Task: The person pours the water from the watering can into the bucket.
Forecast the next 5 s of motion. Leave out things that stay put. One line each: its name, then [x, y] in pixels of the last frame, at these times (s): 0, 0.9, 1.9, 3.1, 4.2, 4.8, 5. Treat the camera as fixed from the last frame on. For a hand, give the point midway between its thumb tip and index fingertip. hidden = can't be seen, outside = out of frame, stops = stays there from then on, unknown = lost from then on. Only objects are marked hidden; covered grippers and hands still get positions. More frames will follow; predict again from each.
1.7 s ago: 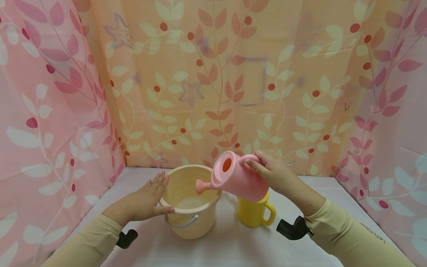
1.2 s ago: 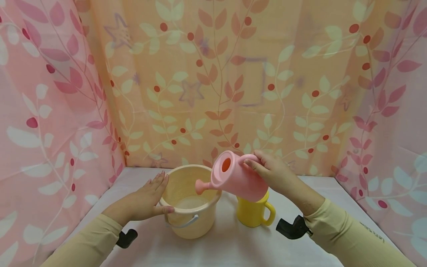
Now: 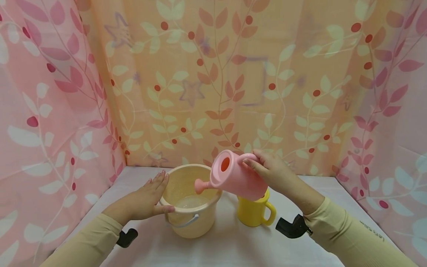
pink watering can: [239, 175] [238, 174] [236, 174] [232, 173] [229, 172] [226, 174] [225, 174]
right hand: [246, 166] [245, 165] [239, 166] [234, 165] [232, 165] [226, 169] [225, 168]

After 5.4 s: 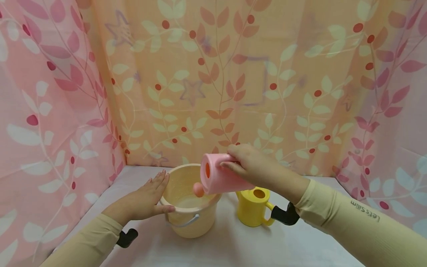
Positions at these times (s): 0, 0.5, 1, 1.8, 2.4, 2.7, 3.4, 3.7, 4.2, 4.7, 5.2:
right hand: [226, 168] [223, 169] [223, 171] [227, 174] [228, 175] [228, 176] [230, 179] [230, 180] [228, 182] stops

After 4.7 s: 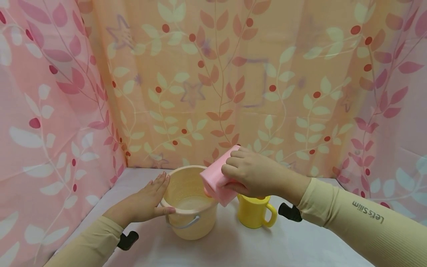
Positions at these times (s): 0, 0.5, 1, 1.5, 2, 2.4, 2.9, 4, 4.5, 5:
pink watering can: [223, 175] [223, 176] [225, 175] [228, 176] [235, 179] [241, 177] [253, 180] [294, 188] [305, 199] [309, 207]
right hand: [227, 184] [228, 184] [232, 181] [237, 177] [241, 176] [247, 172] [263, 169] [316, 179] [330, 195] [333, 210]

